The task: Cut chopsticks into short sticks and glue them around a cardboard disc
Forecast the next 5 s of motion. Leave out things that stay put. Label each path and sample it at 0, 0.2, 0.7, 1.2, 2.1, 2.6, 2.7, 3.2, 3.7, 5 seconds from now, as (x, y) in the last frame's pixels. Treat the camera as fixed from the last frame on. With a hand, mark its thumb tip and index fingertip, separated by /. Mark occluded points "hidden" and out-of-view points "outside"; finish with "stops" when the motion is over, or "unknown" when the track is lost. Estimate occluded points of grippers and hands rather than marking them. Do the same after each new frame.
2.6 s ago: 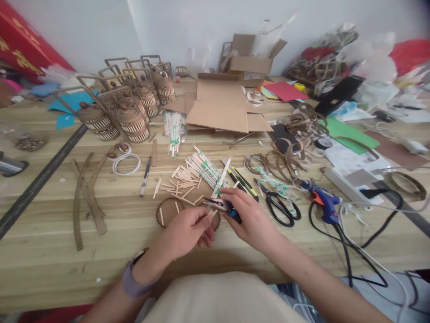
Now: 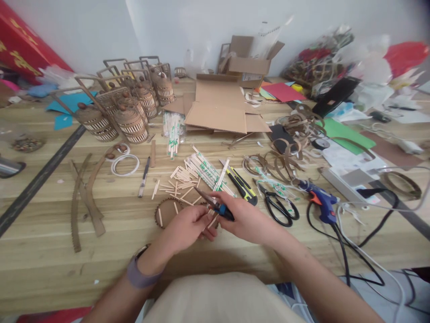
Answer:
blue-handled pliers: (221, 209) (217, 212) (215, 214) (215, 210) (236, 225) (230, 223) (230, 223) (231, 223) (228, 223) (234, 202)
bunch of short wooden sticks: (211, 220) (210, 224) (209, 229) (207, 221) (210, 224) (211, 227) (211, 227) (212, 226) (210, 226) (207, 215)
left hand: (217, 213)/(214, 225) (216, 217)/(215, 227) (222, 221)/(216, 232) (215, 210)/(214, 214) (223, 219)/(221, 229) (226, 222)/(222, 234) (226, 223)/(223, 235) (225, 224)/(221, 236) (223, 221)/(218, 233) (209, 216)/(203, 232)
right hand: (220, 217)/(208, 197) (218, 221)/(204, 189) (217, 221)/(201, 192) (208, 222)/(205, 188) (232, 238)/(231, 238) (228, 237)/(225, 243) (228, 239)/(225, 244) (228, 235)/(224, 242) (220, 236)/(219, 242) (229, 205)/(226, 200)

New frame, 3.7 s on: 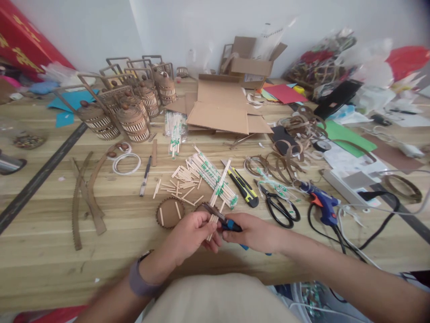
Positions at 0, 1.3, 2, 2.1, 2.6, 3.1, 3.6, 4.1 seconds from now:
blue-handled pliers: (229, 223) (236, 202) (215, 205) (221, 203) (220, 206) (218, 208) (234, 192) (252, 182)
bunch of short wooden sticks: (212, 226) (208, 215) (206, 211) (206, 210) (208, 216) (205, 213) (198, 208) (182, 175)
left hand: (225, 221)/(220, 233) (210, 216)/(204, 232) (204, 214)/(206, 219) (204, 212)/(205, 224) (221, 211)/(218, 222) (216, 203)/(214, 209) (208, 200)/(208, 205) (179, 181)/(181, 169)
right hand: (221, 236)/(220, 242) (231, 206)/(228, 200) (221, 209)/(217, 207) (221, 204)/(220, 205) (216, 218)/(215, 206) (208, 221)/(208, 201) (217, 204)/(220, 189) (249, 186)/(244, 180)

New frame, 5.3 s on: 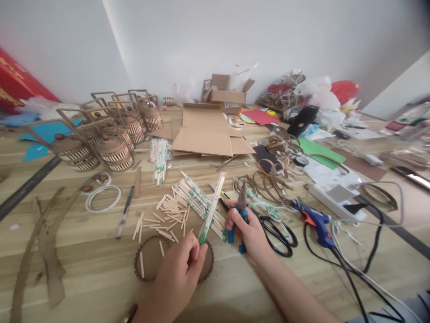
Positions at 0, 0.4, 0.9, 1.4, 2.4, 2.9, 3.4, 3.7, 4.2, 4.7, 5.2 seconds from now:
blue-handled pliers: (240, 214) (245, 217) (225, 239) (227, 273) (231, 244) (230, 225) (214, 227) (206, 242) (209, 245) (193, 258) (228, 250)
clear chopstick wrapper with green print: (212, 209) (226, 233) (215, 221) (243, 218) (293, 212) stops
wooden chopstick: hidden hidden hidden (192, 254) (233, 263) (217, 245) (202, 211) (185, 210) (164, 201) (178, 208) (192, 213)
wooden chopstick: hidden hidden hidden (195, 251) (239, 267) (228, 248) (217, 228) stops
small bundle of cut chopstick pieces: hidden hidden hidden hidden hidden hidden (198, 257) hidden hidden hidden (187, 252)
left hand: (201, 243)/(191, 262) (207, 270)/(199, 287) (208, 265)/(194, 277) unknown
right hand: (231, 207)/(226, 205) (235, 209)/(234, 220) (210, 239)/(208, 240) (212, 280)/(223, 291) (224, 249)/(229, 255) (215, 229)/(217, 231) (199, 233)/(201, 228) (192, 263)/(190, 233) (192, 268)/(199, 257) (195, 277)/(187, 270) (229, 273)/(226, 267)

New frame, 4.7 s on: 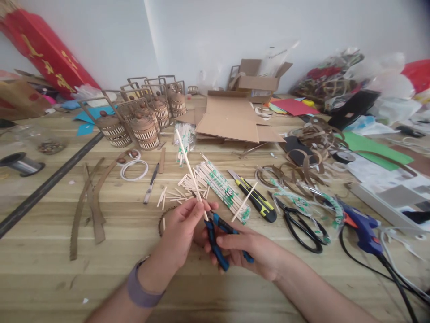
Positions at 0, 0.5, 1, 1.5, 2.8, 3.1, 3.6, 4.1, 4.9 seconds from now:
blue-handled pliers: (215, 228) (250, 228) (251, 235) (244, 234) (240, 236) (240, 236) (239, 235) (239, 235) (252, 204)
wooden chopstick: (203, 181) (215, 188) (218, 193) (228, 203) (231, 207) (232, 206) (230, 210) (230, 210) (215, 185)
small bundle of cut chopstick pieces: hidden (208, 222) (210, 227) (216, 235) (217, 239) (217, 239) (217, 238) (216, 237) (204, 214)
right hand: (217, 243)/(208, 238) (251, 248)/(246, 245) (257, 258)/(250, 255) (249, 255)/(244, 251) (251, 262)/(239, 254) (249, 257)/(237, 252) (250, 262)/(236, 251) (251, 263)/(238, 253) (239, 214)/(237, 209)

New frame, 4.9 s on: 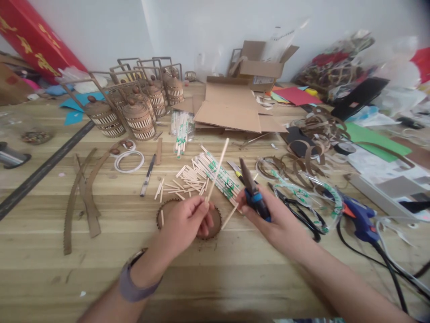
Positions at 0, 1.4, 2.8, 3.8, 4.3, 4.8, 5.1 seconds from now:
blue-handled pliers: (254, 196) (232, 203) (227, 216) (261, 232) (246, 228) stops
wooden chopstick: (216, 177) (256, 190) (224, 188) (221, 196) (232, 206) (234, 209) (234, 209)
small bundle of cut chopstick pieces: (204, 206) hidden hidden (213, 217) (220, 226) (222, 230) (221, 230)
left hand: (209, 200)/(210, 211) (214, 215)/(215, 224) (227, 212)/(226, 214) (225, 208)/(224, 219) (236, 219)/(234, 236) (238, 224)/(235, 239) (237, 223)/(235, 238)
right hand: (240, 206)/(238, 202) (233, 206)/(233, 203) (212, 238)/(215, 199) (255, 247)/(253, 250) (245, 246)/(238, 244) (244, 248)/(236, 246) (247, 251)/(240, 249)

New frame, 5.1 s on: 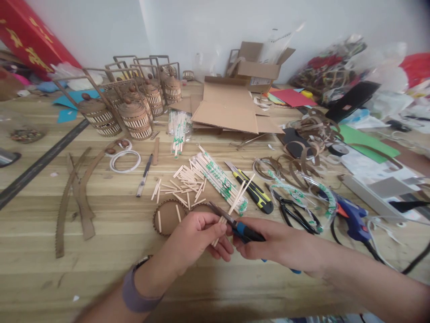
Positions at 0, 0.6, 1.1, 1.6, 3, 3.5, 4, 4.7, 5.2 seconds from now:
blue-handled pliers: (241, 230) (240, 230) (239, 230) (240, 219) (238, 211) (231, 218) (218, 219) (265, 231) (244, 230)
wooden chopstick: (231, 210) (231, 210) (230, 211) (213, 188) (221, 221) (216, 233) (219, 201) (218, 207) (229, 216)
small bundle of cut chopstick pieces: (218, 231) (218, 231) (218, 229) (204, 211) (212, 217) (212, 231) (210, 226) (212, 217) (219, 228)
left hand: (234, 224)/(232, 238) (234, 224)/(227, 240) (234, 221)/(231, 237) (215, 203)/(214, 216) (226, 210)/(221, 222) (235, 223)/(224, 231) (224, 216)/(221, 214) (223, 210)/(222, 218) (237, 223)/(234, 236)
right hand: (243, 252)/(236, 250) (236, 244)/(236, 247) (238, 248)/(232, 243) (234, 231)/(234, 233) (231, 216)/(224, 210) (229, 226)/(211, 206) (207, 233)/(208, 201) (256, 243)/(253, 244) (239, 246)/(235, 245)

